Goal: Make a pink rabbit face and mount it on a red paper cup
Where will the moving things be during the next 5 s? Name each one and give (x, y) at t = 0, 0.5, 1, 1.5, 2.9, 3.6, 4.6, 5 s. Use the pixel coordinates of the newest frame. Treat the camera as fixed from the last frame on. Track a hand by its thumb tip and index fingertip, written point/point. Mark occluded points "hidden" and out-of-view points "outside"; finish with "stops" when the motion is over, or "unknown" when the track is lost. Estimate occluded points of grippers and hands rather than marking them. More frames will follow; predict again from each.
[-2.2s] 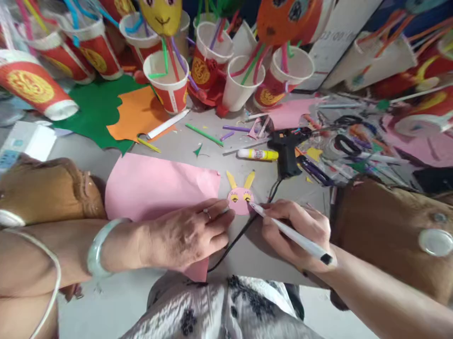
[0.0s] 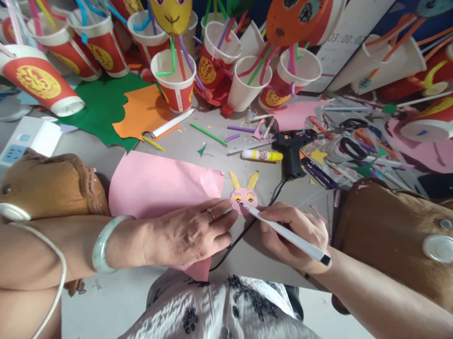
white marker pen with black end: (287, 234) (282, 231) (288, 250) (295, 274) (303, 226) (287, 214) (297, 212) (284, 211)
left hand: (215, 242)/(225, 234) (217, 243)/(228, 234) (215, 229)/(218, 231) (215, 216)/(211, 220) unknown

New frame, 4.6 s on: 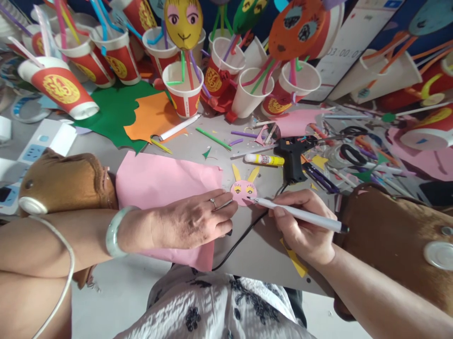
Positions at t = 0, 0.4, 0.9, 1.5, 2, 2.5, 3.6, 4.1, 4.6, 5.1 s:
white marker pen with black end: (298, 214) (285, 213) (285, 213) (283, 213) (283, 213) (289, 214) hidden (299, 263) (301, 261) (306, 253)
right hand: (274, 204)/(273, 203) (264, 205)/(267, 206) (264, 205)/(266, 206) (263, 205)/(265, 206) (264, 205)/(265, 207) (268, 205)/(270, 208) unknown

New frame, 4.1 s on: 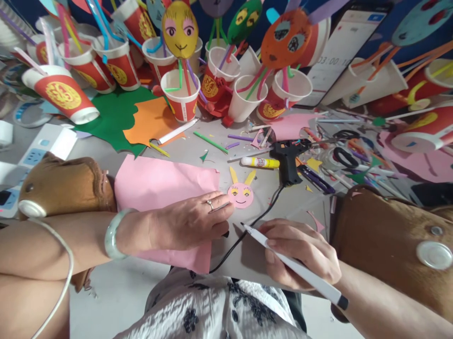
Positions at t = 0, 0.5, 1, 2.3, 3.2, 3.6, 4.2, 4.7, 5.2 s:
white marker pen with black end: (294, 264) (295, 261) (300, 254) (280, 229) stops
right hand: (270, 245)/(269, 256) (269, 242)/(268, 254) (273, 234)/(268, 239) (259, 214)/(261, 216) stops

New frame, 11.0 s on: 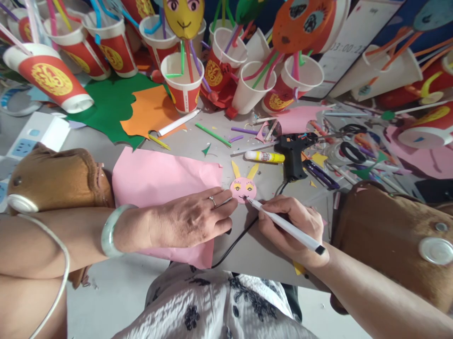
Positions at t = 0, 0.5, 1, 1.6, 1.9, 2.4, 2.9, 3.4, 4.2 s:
white marker pen with black end: (285, 224) (288, 226) (293, 245) (298, 245) (291, 234) (287, 226) stops
right hand: (265, 209)/(266, 212) (262, 211)/(266, 214) (265, 229)/(271, 235) (269, 226)/(274, 232) (267, 217)/(272, 223) (264, 212)/(267, 214) stops

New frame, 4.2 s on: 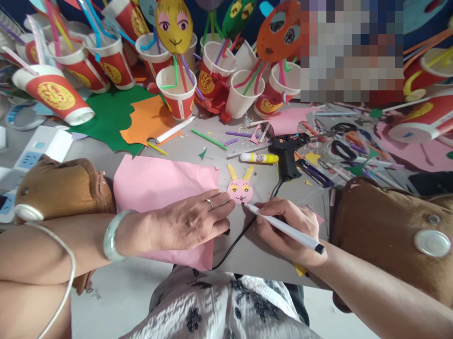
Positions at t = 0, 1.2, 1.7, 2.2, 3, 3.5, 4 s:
white marker pen with black end: (283, 226) (285, 230) (284, 229) (287, 232) (289, 238) (285, 237) (285, 232)
right hand: (259, 213)/(263, 216) (261, 216)/(265, 220) (260, 215)/(264, 218) (262, 215)/(265, 218) (262, 221)/(265, 224) (261, 221)/(265, 225) (261, 216)/(265, 219)

